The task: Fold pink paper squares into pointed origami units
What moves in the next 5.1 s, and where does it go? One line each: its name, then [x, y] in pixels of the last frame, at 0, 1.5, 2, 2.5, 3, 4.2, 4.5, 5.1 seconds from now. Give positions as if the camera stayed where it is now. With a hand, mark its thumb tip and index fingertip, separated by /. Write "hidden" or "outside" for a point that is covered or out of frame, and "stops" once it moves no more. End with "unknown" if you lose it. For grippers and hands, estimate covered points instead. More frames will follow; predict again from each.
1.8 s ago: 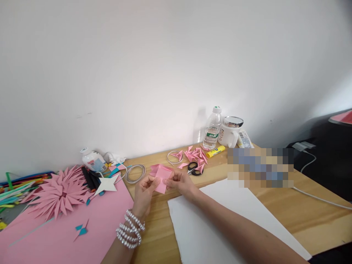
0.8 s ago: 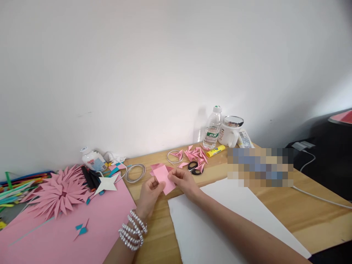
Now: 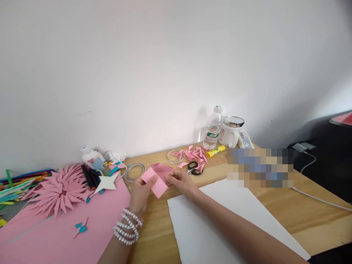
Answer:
pink paper square: [155, 183] [168, 191] [165, 186] [165, 187] [164, 186] [165, 177] [165, 178] [161, 181]
left hand: [157, 177]/[155, 175] [176, 195]/[171, 198] [170, 184]/[169, 190] [169, 183]/[169, 190] [169, 184]/[169, 186] [168, 186]/[163, 168] [171, 186]/[169, 172] [160, 179]/[161, 174]
right hand: [166, 179]/[167, 182] [174, 168]/[173, 169] [168, 175]/[167, 175] [168, 177]/[168, 174] [167, 180]/[169, 174] [164, 182]/[164, 169] [166, 180]/[167, 174] [165, 180]/[163, 180]

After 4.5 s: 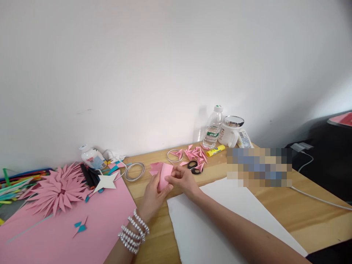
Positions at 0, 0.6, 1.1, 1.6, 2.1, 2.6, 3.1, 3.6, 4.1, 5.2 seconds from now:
pink paper square: [166, 177] [161, 180] [162, 178] [164, 175] [163, 177] [163, 178] [163, 177] [163, 177] [163, 183] [164, 184]
left hand: [172, 185]/[169, 170] [161, 178]/[161, 173] [159, 181]/[159, 176] [160, 176]/[162, 171] [162, 180]/[161, 172] [161, 179]/[160, 172] [161, 179]/[160, 172] [162, 179]/[161, 174] [163, 181]/[163, 177] [164, 181]/[165, 178]
right hand: [166, 179]/[167, 173] [166, 179]/[163, 179] [172, 178]/[167, 172] [168, 175]/[170, 176] [166, 179]/[168, 177] [167, 178]/[166, 176] [167, 177]/[166, 175] [166, 178]/[168, 177] [165, 184]/[167, 183] [166, 178]/[171, 182]

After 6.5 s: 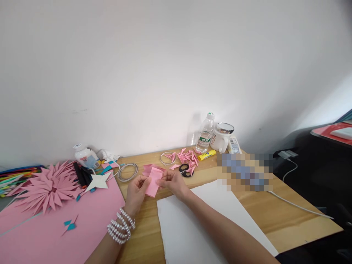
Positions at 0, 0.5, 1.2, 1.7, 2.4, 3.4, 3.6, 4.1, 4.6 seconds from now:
pink paper square: [154, 182] [154, 184] [154, 185] [154, 182] [157, 191] stops
left hand: [152, 179]/[151, 183] [152, 180]/[151, 183] [153, 181]/[151, 184] [152, 179]/[151, 184] [154, 182]/[153, 187] [152, 179]/[150, 184] [152, 179]/[151, 184] [151, 178]/[150, 184] [156, 185]/[154, 187]
right hand: [157, 185]/[161, 182] [160, 177]/[163, 180] [162, 173]/[164, 180] [158, 177]/[161, 183] [154, 184]/[158, 189] [157, 181]/[163, 189] [156, 180]/[163, 188] [156, 182]/[159, 187] [158, 185]/[160, 189]

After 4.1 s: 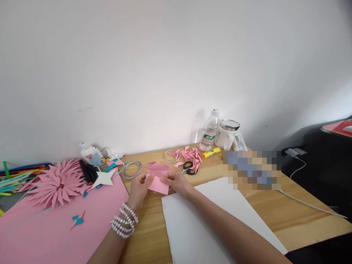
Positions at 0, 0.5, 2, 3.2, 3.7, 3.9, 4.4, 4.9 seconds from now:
pink paper square: [158, 185] [159, 187] [157, 173] [157, 170] [157, 169] [156, 169] [159, 168] [158, 171]
left hand: [155, 175]/[154, 180] [161, 182]/[159, 183] [158, 176]/[155, 167] [151, 171]/[145, 159] [160, 183]/[160, 179] [158, 179]/[155, 172] [157, 178]/[155, 168] [158, 178]/[155, 173]
right hand: [160, 178]/[163, 184] [162, 181]/[164, 185] [160, 177]/[156, 175] [167, 174]/[161, 172] [168, 174]/[162, 169] [164, 176]/[159, 171] [160, 183]/[161, 171] [159, 184]/[164, 172]

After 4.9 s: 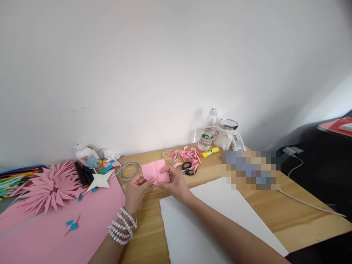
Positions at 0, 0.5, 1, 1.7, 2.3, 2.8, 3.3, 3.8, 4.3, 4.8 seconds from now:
left hand: [155, 180]/[152, 175] [155, 179]/[154, 176] [157, 181]/[154, 179] [156, 179]/[154, 180] [156, 180]/[154, 181] [157, 180]/[155, 183] [159, 183]/[158, 182] [153, 179]/[154, 175] [153, 177]/[150, 179] [156, 179]/[152, 176]
right hand: [157, 186]/[162, 174] [157, 186]/[164, 163] [157, 185]/[158, 169] [157, 186]/[156, 173] [159, 186]/[158, 177] [160, 186]/[159, 176] [158, 184]/[159, 175] [160, 184]/[160, 175] [166, 178]/[160, 174] [158, 184]/[157, 181]

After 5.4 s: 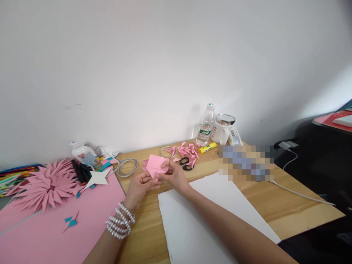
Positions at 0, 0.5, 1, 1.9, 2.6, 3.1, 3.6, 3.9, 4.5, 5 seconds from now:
pink paper square: [157, 166] [156, 167] [156, 168] [154, 169] [154, 170] [152, 172] [151, 173] [153, 173] [155, 171] [158, 169]
left hand: [159, 179]/[159, 175] [157, 177]/[157, 179] [160, 182]/[160, 177] [157, 179]/[158, 177] [152, 176]/[150, 179] [147, 169]/[149, 169] [150, 173]/[149, 172] [152, 174]/[152, 171] [155, 177]/[154, 173] [156, 178]/[157, 173]
right hand: [157, 176]/[163, 169] [157, 176]/[165, 169] [157, 178]/[165, 169] [157, 179]/[163, 161] [167, 172]/[158, 169] [154, 184]/[152, 177] [152, 187]/[155, 185] [153, 180]/[157, 181] [157, 175]/[158, 175] [159, 173]/[154, 170]

